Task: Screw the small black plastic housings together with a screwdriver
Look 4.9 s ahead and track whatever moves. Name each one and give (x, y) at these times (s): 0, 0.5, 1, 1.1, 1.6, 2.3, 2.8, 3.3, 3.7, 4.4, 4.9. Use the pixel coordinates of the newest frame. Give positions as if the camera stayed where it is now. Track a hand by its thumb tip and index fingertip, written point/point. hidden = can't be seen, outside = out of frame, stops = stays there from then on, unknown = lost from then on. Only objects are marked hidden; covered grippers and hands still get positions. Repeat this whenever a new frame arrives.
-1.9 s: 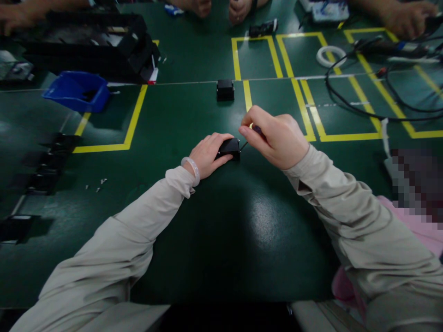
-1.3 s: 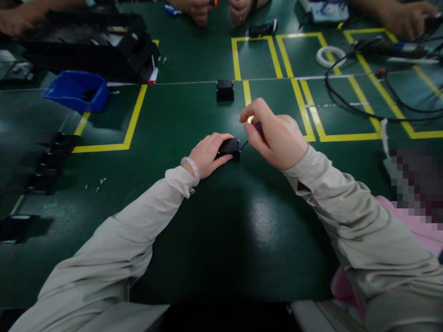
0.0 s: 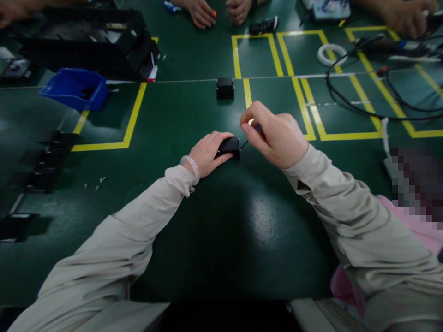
right hand: (244, 127)/(243, 125) (245, 128)/(241, 125) (243, 129)/(240, 126) (245, 128)/(240, 125) (244, 129)/(240, 126) (244, 128)/(241, 126) (245, 128)/(242, 126) (245, 128)/(242, 126) (249, 126)/(242, 119) (250, 121)/(246, 121) (251, 121)/(246, 117)

